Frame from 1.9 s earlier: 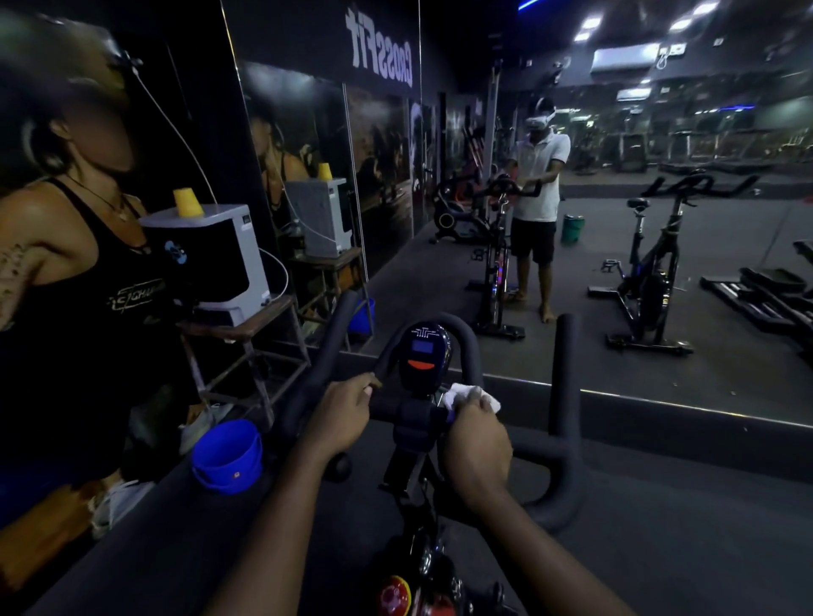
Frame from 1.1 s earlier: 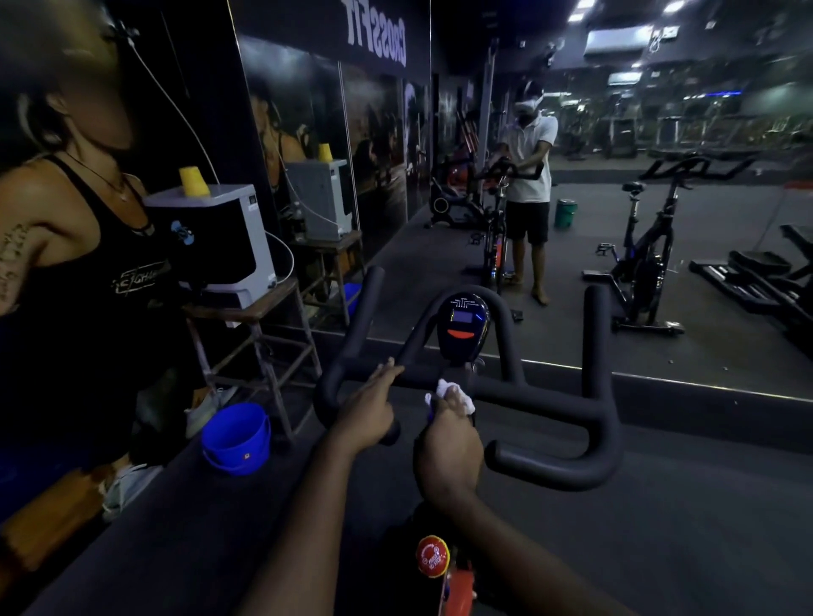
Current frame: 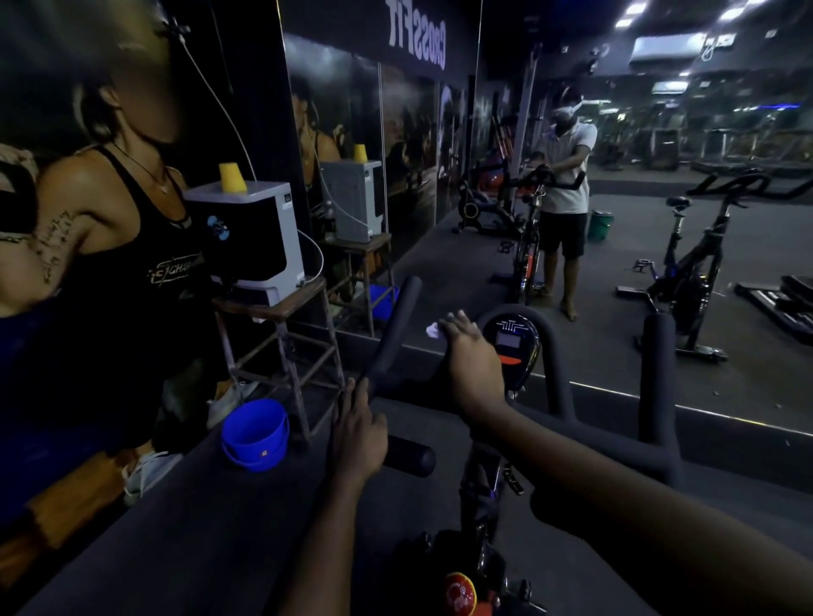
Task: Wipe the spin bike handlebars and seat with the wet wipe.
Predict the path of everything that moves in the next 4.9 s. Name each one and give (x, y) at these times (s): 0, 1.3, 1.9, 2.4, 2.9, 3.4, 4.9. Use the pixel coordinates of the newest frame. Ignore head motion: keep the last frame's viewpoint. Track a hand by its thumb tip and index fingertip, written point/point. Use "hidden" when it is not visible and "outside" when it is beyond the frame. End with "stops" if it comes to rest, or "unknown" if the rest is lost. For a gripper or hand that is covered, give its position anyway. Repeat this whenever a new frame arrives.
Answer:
white wet wipe: (437, 330) (395, 306) (414, 309) (416, 317) (390, 364) (324, 364) (431, 456)
left hand: (374, 412)/(361, 376) (370, 401)/(363, 391) (371, 400)/(365, 392) (369, 401)/(362, 392) (370, 382)/(363, 359) (315, 372)/(317, 370) (422, 490)/(444, 450)
right hand: (449, 343)/(441, 324) (394, 322)/(392, 317) (426, 306)/(420, 302) (414, 319)/(409, 328) (387, 362)/(400, 360) (413, 387)/(405, 374) (427, 387)/(406, 365)

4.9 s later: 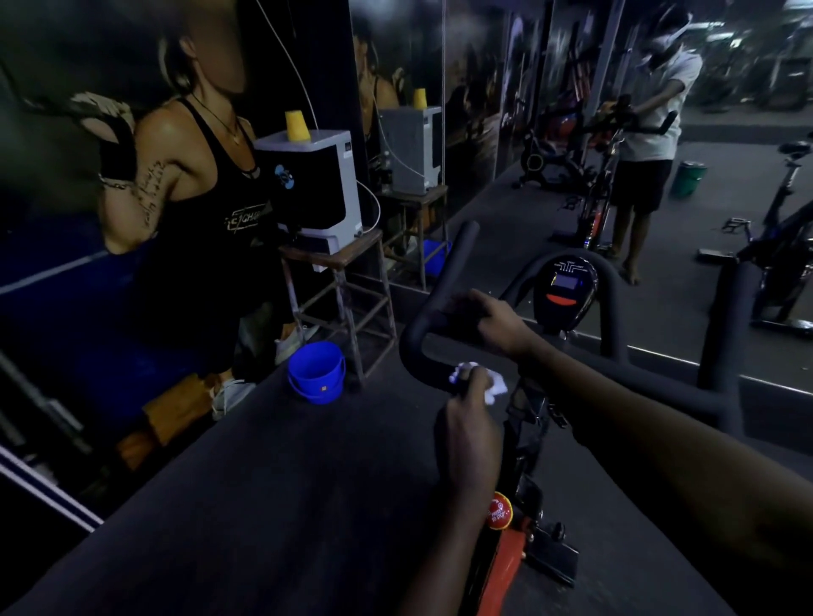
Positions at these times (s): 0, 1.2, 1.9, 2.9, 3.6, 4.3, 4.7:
white wet wipe: (480, 380) (402, 336) (400, 368) (502, 318) (562, 301) (546, 282) (549, 293)
left hand: (470, 408)/(492, 375) (391, 346)/(389, 339) (402, 369)/(403, 369) (506, 328)/(516, 328) (560, 300)/(556, 304) (495, 312)/(496, 303) (494, 316)/(494, 301)
right hand: (479, 323)/(460, 302) (554, 358)/(528, 338) (549, 358)/(523, 338) (585, 341)/(559, 325) (558, 318)/(562, 295) (537, 324)/(527, 303) (546, 340)/(531, 312)

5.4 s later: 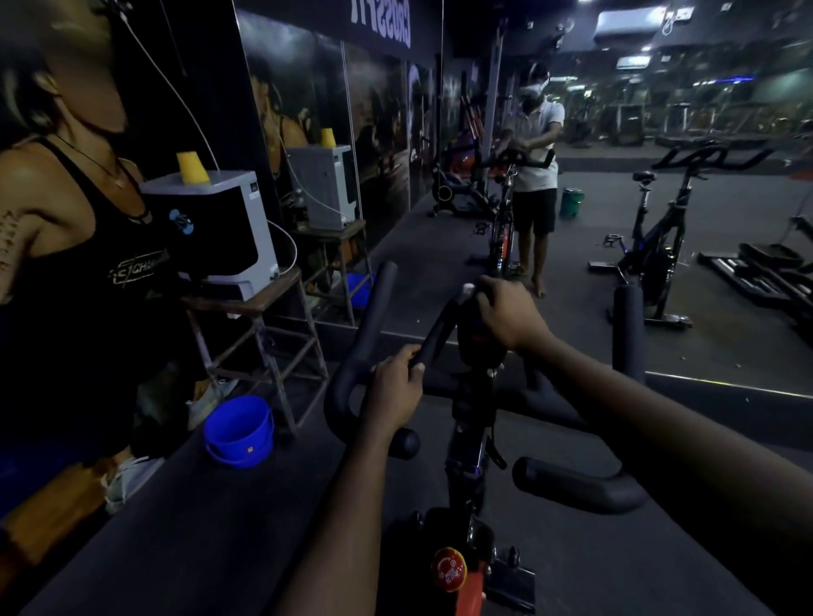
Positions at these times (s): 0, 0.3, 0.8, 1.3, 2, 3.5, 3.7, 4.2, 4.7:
white wet wipe: (467, 291) (486, 310) (522, 347) (490, 486) outside hidden hidden hidden hidden
left hand: (420, 363)/(421, 348) (418, 361)/(421, 350) (405, 379)/(413, 373) (391, 550)/(396, 518) unknown
right hand: (480, 295)/(478, 304) (526, 316)/(516, 325) (524, 345)/(518, 366) (478, 480)/(495, 483) unknown

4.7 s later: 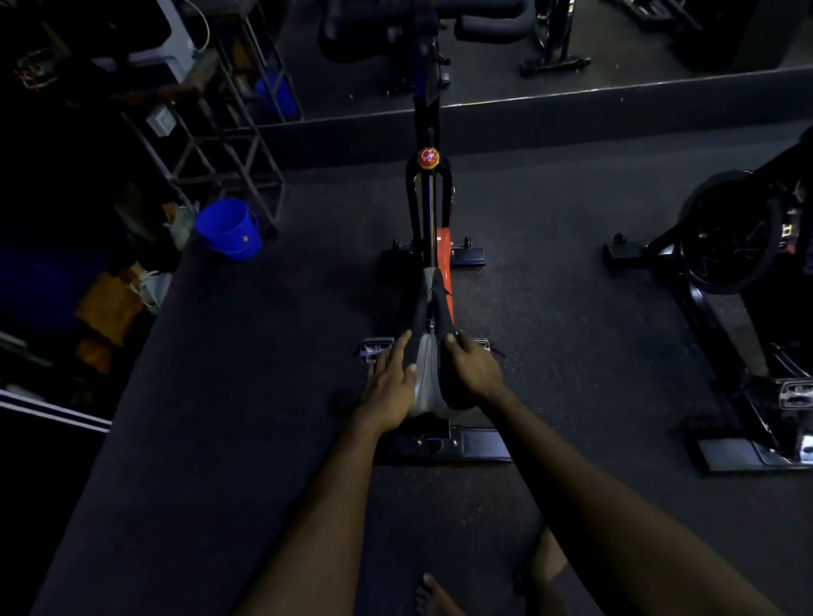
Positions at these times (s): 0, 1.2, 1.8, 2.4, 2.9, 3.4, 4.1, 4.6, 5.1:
white wet wipe: hidden hidden hidden (412, 276) (433, 255) (421, 274) (401, 303) (414, 322) (392, 355)
left hand: (412, 364)/(406, 330) (406, 331)/(409, 341) (393, 335)/(399, 343) (383, 341)/(388, 341) (383, 341)/(387, 337) (383, 341)/(388, 340) (390, 318)/(373, 293) (412, 324)/(410, 311) (383, 360)/(392, 358)
right hand: (449, 336)/(453, 340) (430, 314)/(438, 289) (403, 292)/(416, 293) (398, 310)/(414, 311) (418, 285)/(419, 263) (414, 288)/(429, 271) (399, 318)/(402, 279) (462, 341)/(459, 352) (463, 336)/(461, 348)

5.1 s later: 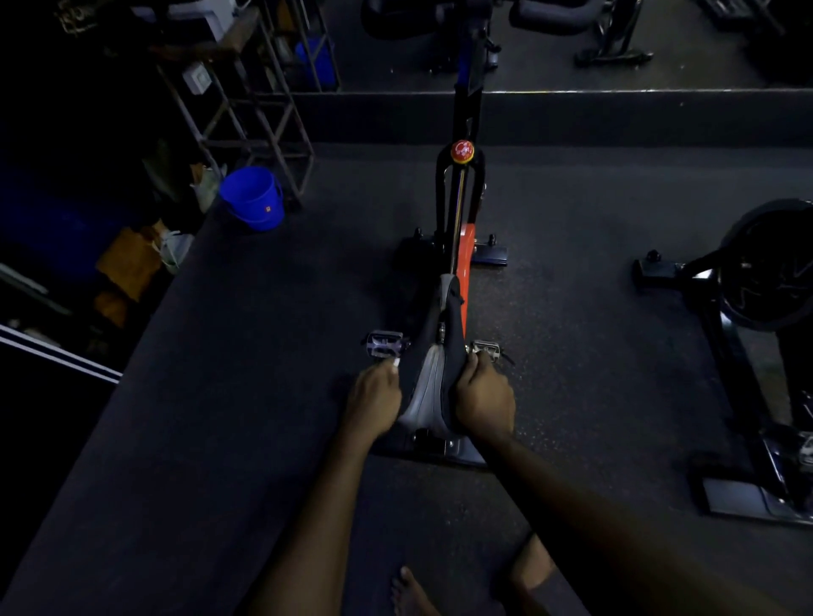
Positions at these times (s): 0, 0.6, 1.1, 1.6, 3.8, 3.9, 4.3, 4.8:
white wet wipe: (395, 363) hidden hidden (422, 369) hidden (411, 430) (460, 400) (451, 404)
left hand: (386, 368)/(396, 365) (402, 354)/(407, 355) (382, 364)/(394, 363) (432, 385)/(417, 345) unknown

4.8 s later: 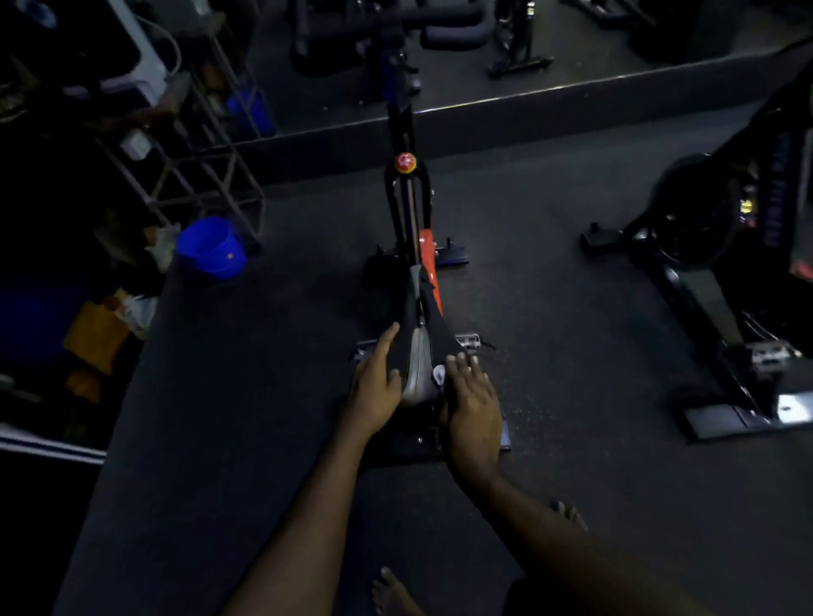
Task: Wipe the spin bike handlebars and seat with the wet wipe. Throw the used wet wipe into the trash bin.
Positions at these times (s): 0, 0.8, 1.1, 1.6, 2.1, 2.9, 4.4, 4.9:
white wet wipe: (442, 373) (480, 388) (480, 370) (450, 316) (411, 312) (424, 324) hidden hidden
left hand: (391, 374)/(390, 325) (408, 373)/(393, 335) (406, 371)/(394, 336) (396, 334)/(393, 343) stops
right hand: (452, 390)/(452, 360) (465, 374)/(470, 374) (468, 366)/(467, 365) (435, 305)/(433, 325) (413, 319)/(422, 284) (432, 329)/(425, 326) unknown

